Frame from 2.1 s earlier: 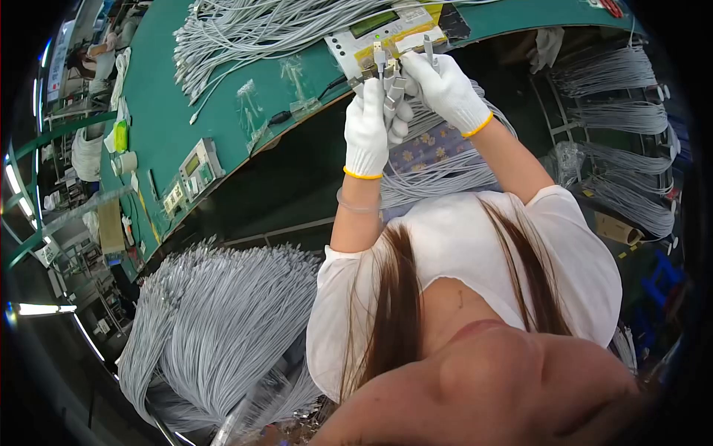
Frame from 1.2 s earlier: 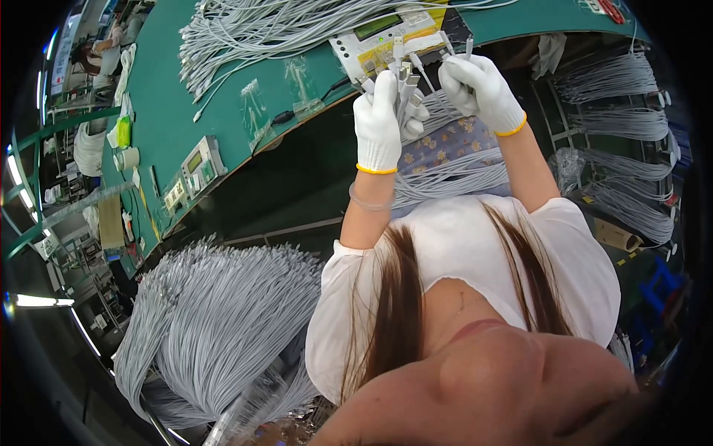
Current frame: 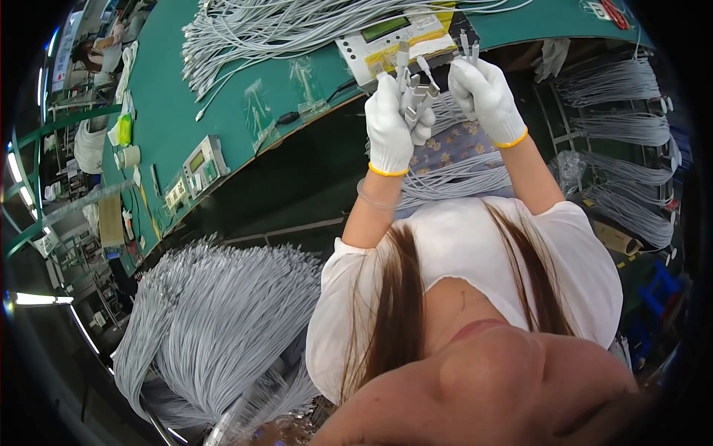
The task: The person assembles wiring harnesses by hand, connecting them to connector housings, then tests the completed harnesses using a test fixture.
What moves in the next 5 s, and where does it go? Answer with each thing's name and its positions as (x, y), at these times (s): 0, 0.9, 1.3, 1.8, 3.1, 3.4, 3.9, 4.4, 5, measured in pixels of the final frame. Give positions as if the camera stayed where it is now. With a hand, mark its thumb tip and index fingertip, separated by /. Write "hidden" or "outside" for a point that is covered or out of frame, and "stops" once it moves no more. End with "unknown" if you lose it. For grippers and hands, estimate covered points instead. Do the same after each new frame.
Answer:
bunch of grey USB cables: (416, 98) (412, 95) (400, 94) (412, 104) (407, 111) (404, 106) (406, 107) (413, 110) (401, 105)
left hand: (379, 77)/(423, 99) (386, 82)/(415, 98) (375, 75)/(406, 92) (395, 89)/(421, 113) (381, 88)/(400, 101) (375, 82)/(405, 103) (382, 80)/(399, 97) (393, 83)/(417, 103) (374, 76)/(414, 105)
right hand: (456, 63)/(462, 88) (418, 63)/(417, 85) (458, 51)/(447, 69) (422, 43)/(421, 35) (459, 64)/(447, 81) (428, 63)/(422, 87) (422, 60)/(424, 89) (472, 45)/(447, 73) (455, 63)/(452, 87)

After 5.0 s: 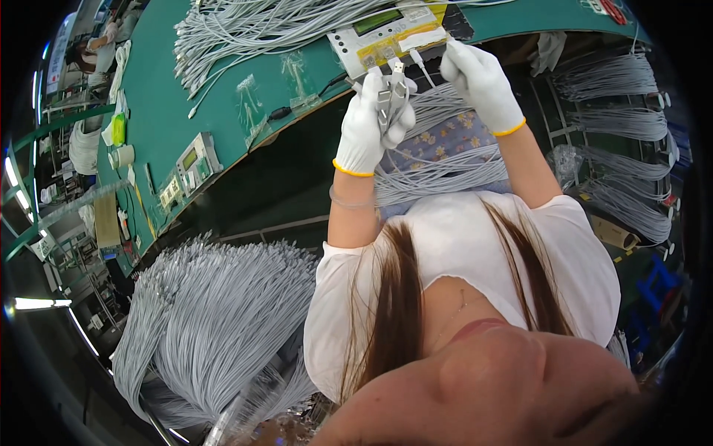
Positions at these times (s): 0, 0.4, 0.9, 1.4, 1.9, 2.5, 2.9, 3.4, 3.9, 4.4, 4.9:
bunch of grey USB cables: (393, 98) (398, 104) (372, 128) (427, 110) hidden hidden hidden hidden hidden hidden hidden
bunch of grey USB cables: hidden hidden hidden hidden (412, 122) (441, 80) (464, 120) (332, 64) (418, 122) (453, 136) (432, 119)
left hand: (365, 69)/(406, 98) (365, 66)/(404, 93) (330, 103)/(333, 100) (349, 98)/(348, 79) (354, 50)/(376, 40) (193, 123)/(200, 115) (261, 70)/(278, 59) (270, 2)/outside (188, 157)/(193, 144) (247, 1)/outside (209, 141)/(219, 131)
right hand: (448, 55)/(445, 79) (413, 52)/(417, 83) (440, 65)/(448, 93) (491, 22)/(492, 16) (454, 135)/(446, 122) (657, 87)/(653, 97) (651, 121)/(652, 108) (485, 25)/(444, 23) (640, 117)/(638, 123) (589, 52)/(570, 29) (634, 66)/(635, 79)

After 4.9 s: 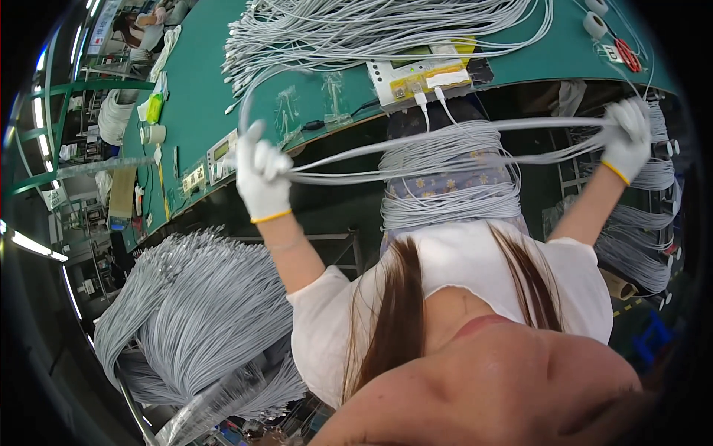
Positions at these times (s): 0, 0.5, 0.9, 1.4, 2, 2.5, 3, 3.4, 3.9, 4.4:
bunch of grey USB cables: (446, 151) (448, 185) (445, 198) (444, 205) (421, 196) (464, 220) (400, 225) (398, 120) (405, 114) (397, 111)
left hand: (244, 137)/(255, 130) (327, 62)/(338, 54) (374, 75)/(389, 65) (280, 116)/(297, 119) (241, 204)/(240, 199) (397, 134)/(409, 124) (372, 168)/(370, 165) (414, 116)/(426, 124) (423, 111)/(434, 125) (418, 104)/(432, 121)
right hand: (643, 112)/(642, 126) (580, 101)/(579, 82) (487, 30)/(483, 13) (602, 97)/(591, 76) (620, 173)/(618, 170) (563, 96)/(553, 78) (438, 92)/(443, 121) (433, 93)/(439, 121) (428, 48)/(430, 69) (464, 74)/(447, 89)

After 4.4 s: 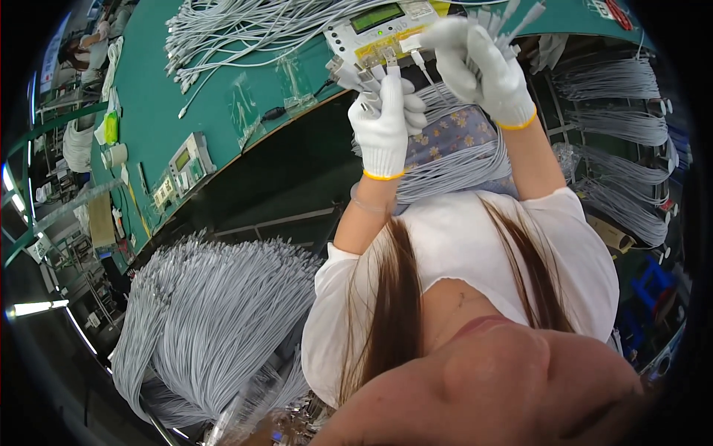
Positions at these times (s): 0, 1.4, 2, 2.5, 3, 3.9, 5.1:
bunch of grey USB cables: (370, 83) (353, 90) (359, 97) (356, 92) (351, 88) (384, 82) (389, 79)
left hand: (394, 71)/(412, 88) (364, 80)/(381, 88) (377, 83)/(400, 98) (372, 80)/(398, 98) (372, 77)/(397, 84) (391, 63)/(417, 85) (387, 78)/(409, 100)
right hand: (450, 33)/(429, 52) (422, 57)/(413, 78) (443, 53)/(443, 77) (427, 56)/(431, 85) (413, 55)/(414, 80) (449, 59)/(444, 83) (418, 59)/(419, 78)

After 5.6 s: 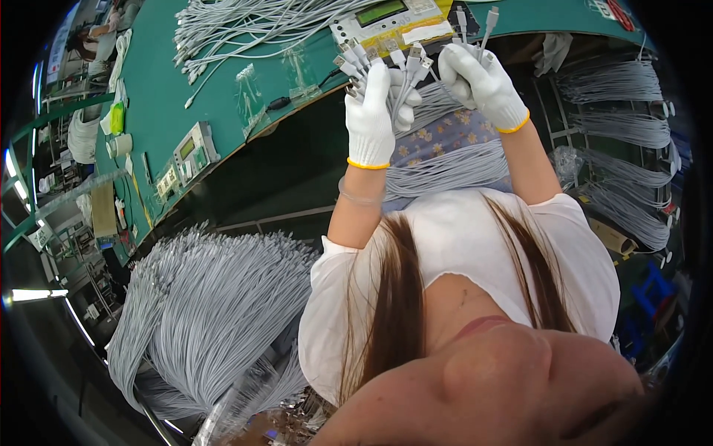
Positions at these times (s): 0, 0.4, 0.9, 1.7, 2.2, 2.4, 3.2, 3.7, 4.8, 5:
left hand: (374, 65)/(405, 82) (379, 62)/(403, 81) (382, 69)/(407, 92) (403, 68)/(419, 81) (401, 68)/(421, 90) (392, 72)/(415, 89) (380, 72)/(400, 86) (368, 66)/(399, 82) (379, 63)/(408, 82) (373, 61)/(407, 78)
right hand: (452, 49)/(443, 73) (423, 44)/(414, 67) (418, 49)/(412, 67) (456, 51)/(465, 77) (437, 53)/(430, 74) (418, 54)/(417, 79) (484, 28)/(475, 61) (452, 44)/(450, 73) (450, 50)/(434, 56) (451, 49)/(432, 53)

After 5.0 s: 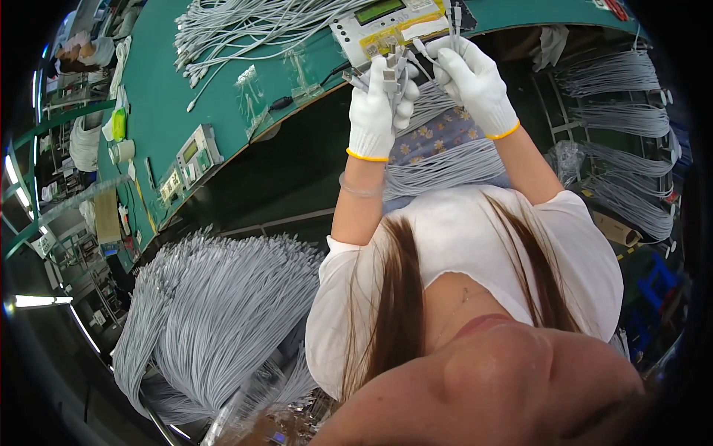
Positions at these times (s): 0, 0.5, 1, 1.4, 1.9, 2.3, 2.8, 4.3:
bunch of grey USB cables: (394, 80) (410, 94) (402, 91) (405, 91) (387, 85) (396, 95) (384, 88) (402, 87)
left hand: (371, 60)/(406, 75) (379, 63)/(413, 90) (380, 71)/(402, 85) (380, 71)/(406, 87) (366, 63)/(405, 79) (382, 70)/(407, 91) (376, 63)/(397, 78) (370, 62)/(396, 77)
right hand: (447, 45)/(429, 50) (450, 50)/(444, 56) (433, 75)/(431, 102) (417, 59)/(419, 73) (429, 65)/(425, 52) (522, 6)/(503, 10) (450, 53)/(440, 58) (491, 31)/(472, 25)

